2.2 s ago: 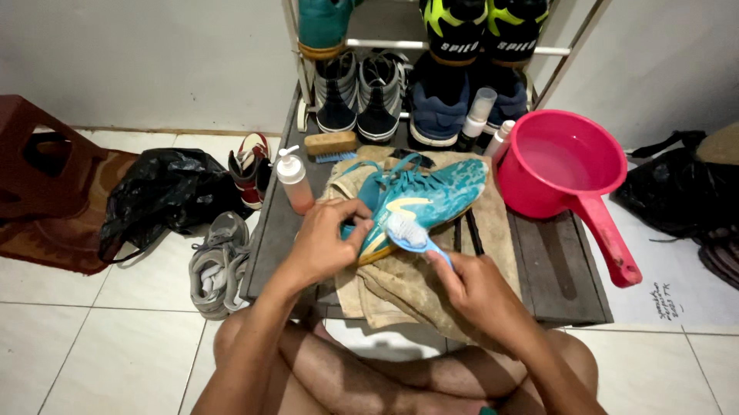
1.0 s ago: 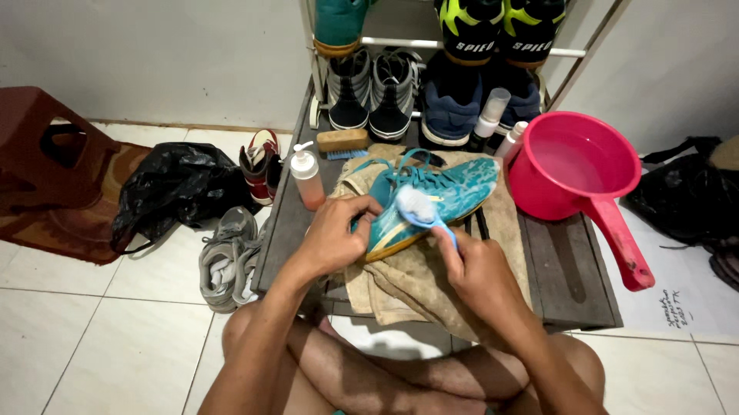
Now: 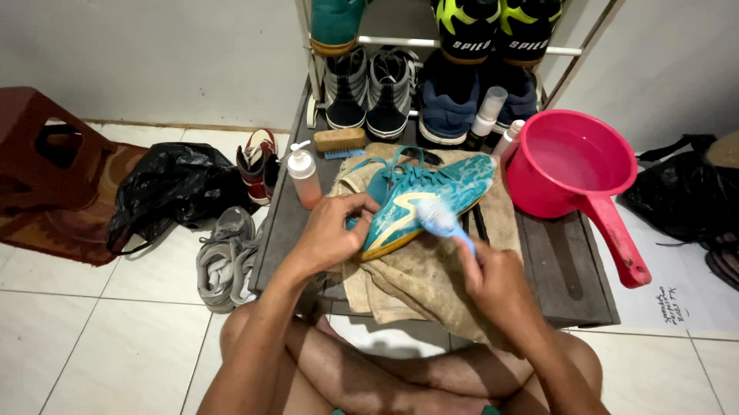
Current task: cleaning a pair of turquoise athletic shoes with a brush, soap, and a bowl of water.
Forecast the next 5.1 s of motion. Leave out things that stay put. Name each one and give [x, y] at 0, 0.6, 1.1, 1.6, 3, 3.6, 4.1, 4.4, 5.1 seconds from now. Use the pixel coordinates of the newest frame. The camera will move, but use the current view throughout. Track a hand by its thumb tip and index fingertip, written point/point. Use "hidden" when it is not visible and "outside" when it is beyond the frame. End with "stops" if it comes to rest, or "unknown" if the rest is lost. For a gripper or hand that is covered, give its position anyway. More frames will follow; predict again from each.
blue-handled scrub brush: [451, 227] [440, 219] [425, 224] [422, 221] [426, 237] [444, 224] [428, 240] [421, 231] [417, 235]
left hand: [368, 217]/[381, 212] [368, 218]/[380, 213] [369, 217]/[382, 212] [369, 217]/[381, 214] [368, 215]/[378, 213] [369, 201]/[388, 194] [401, 266]/[385, 211] [397, 252]/[369, 202] [393, 251]/[368, 192]
right hand: [460, 243]/[461, 263] [445, 233]/[452, 258] [434, 239]/[438, 265] [434, 234]/[438, 261] [436, 254]/[445, 281] [453, 244]/[455, 266] [438, 258]/[443, 277] [432, 250]/[430, 262] [424, 254]/[428, 270]

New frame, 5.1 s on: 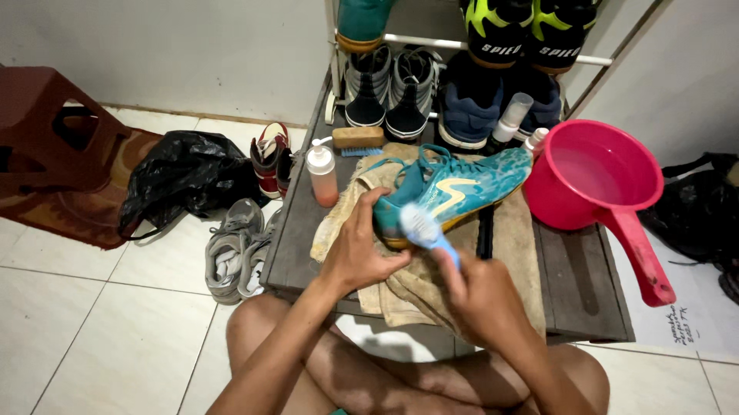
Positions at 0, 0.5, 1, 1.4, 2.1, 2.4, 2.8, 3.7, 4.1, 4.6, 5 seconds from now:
blue-handled scrub brush: [434, 237] [414, 244] [416, 247] [447, 236] [447, 234] [440, 241] [457, 221] [448, 238] [471, 218] [444, 243] [469, 222]
left hand: [410, 252]/[389, 191] [413, 259]/[386, 190] [415, 259]/[386, 191] [410, 253]/[384, 188] [408, 247]/[387, 181] [372, 184]/[397, 199] [378, 188]/[388, 207] stops
right hand: [441, 258]/[443, 274] [418, 264]/[435, 272] [421, 268]/[438, 277] [455, 259]/[456, 253] [460, 248]/[463, 266] [448, 256]/[457, 278] [467, 242]/[466, 264] [466, 249]/[466, 278] [480, 235]/[479, 260] [453, 258]/[457, 280] [480, 243]/[471, 247]

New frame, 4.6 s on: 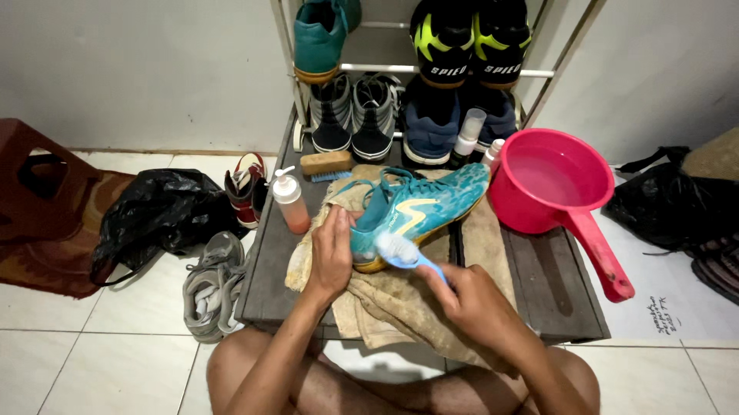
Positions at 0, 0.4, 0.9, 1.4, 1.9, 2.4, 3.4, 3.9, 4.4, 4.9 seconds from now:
blue-handled scrub brush: [413, 259] [436, 236] [415, 258] [441, 232] [424, 251] [432, 247] [430, 209] [445, 227] [443, 243] [441, 249]
right hand: [422, 273]/[429, 294] [447, 255]/[441, 261] [423, 274]/[438, 298] [451, 246]/[451, 267] [433, 266]/[431, 285] [446, 261]/[447, 283] [435, 224]/[447, 252] [456, 244]/[463, 270] [453, 257]/[457, 282] [450, 265]/[453, 283]

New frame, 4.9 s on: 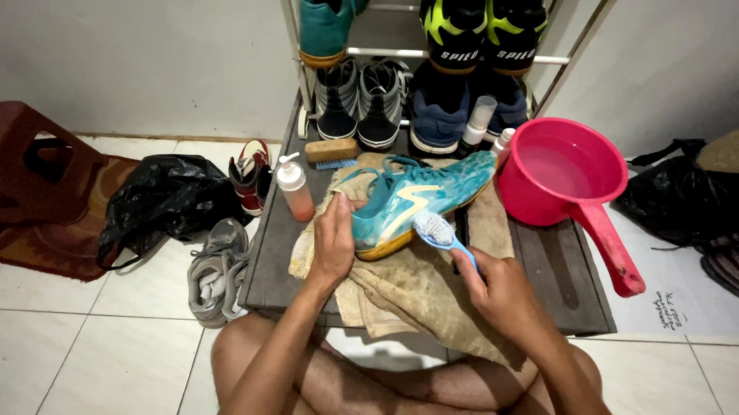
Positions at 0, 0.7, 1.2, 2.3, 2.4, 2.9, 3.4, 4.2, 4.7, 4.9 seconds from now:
blue-handled scrub brush: [448, 240] [468, 219] [459, 220] [450, 227] [468, 212] [477, 213] [458, 214] [447, 218] [458, 208] [444, 220]
right hand: [457, 256]/[459, 274] [478, 238]/[474, 259] [470, 237]/[465, 260] [463, 241]/[460, 263] [477, 228]/[476, 249] [484, 230]/[482, 254] [470, 225]/[466, 249] [459, 234]/[455, 255] [466, 223]/[468, 248] [452, 235]/[452, 258]

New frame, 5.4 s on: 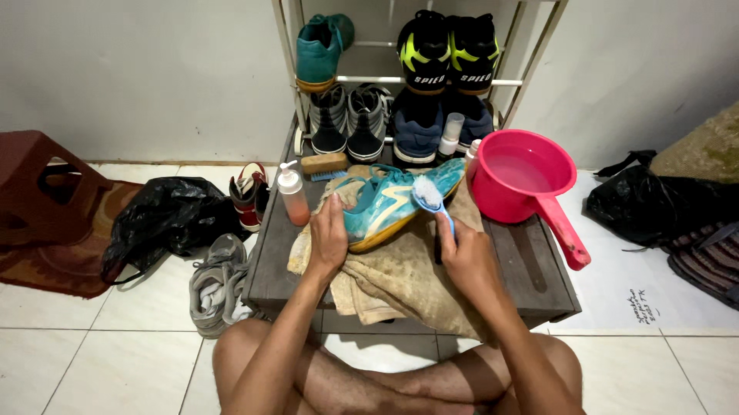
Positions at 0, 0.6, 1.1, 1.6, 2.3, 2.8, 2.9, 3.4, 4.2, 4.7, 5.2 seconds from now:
blue-handled scrub brush: [435, 205] [421, 207] [401, 220] [378, 242] [375, 236] [409, 218] [405, 217] [407, 230] [431, 217] [437, 213] [423, 228]
right hand: [442, 218]/[441, 242] [428, 221]/[432, 242] [412, 233]/[417, 255] [390, 248]/[399, 276] [383, 255]/[390, 273] [421, 233]/[422, 251] [416, 228]/[417, 248] [419, 240]/[414, 257] [441, 231]/[442, 256] [443, 227]/[448, 251] [432, 242]/[435, 262]

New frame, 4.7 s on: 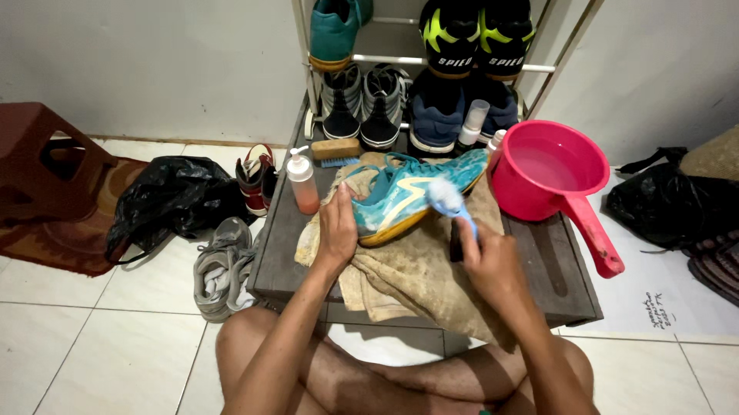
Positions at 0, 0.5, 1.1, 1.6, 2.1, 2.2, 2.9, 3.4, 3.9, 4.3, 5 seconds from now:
blue-handled scrub brush: [456, 209] [440, 223] [440, 218] [427, 205] [428, 188] [426, 199] [473, 193] [488, 193] [438, 199] [426, 200] [408, 225]
right hand: [463, 224]/[466, 248] [450, 239]/[451, 260] [451, 232]/[448, 249] [437, 219]/[443, 243] [436, 201]/[443, 229] [441, 209]/[443, 235] [476, 208]/[484, 238] [491, 207]/[493, 236] [448, 213]/[458, 243] [428, 218]/[433, 243] [418, 238]/[428, 263]

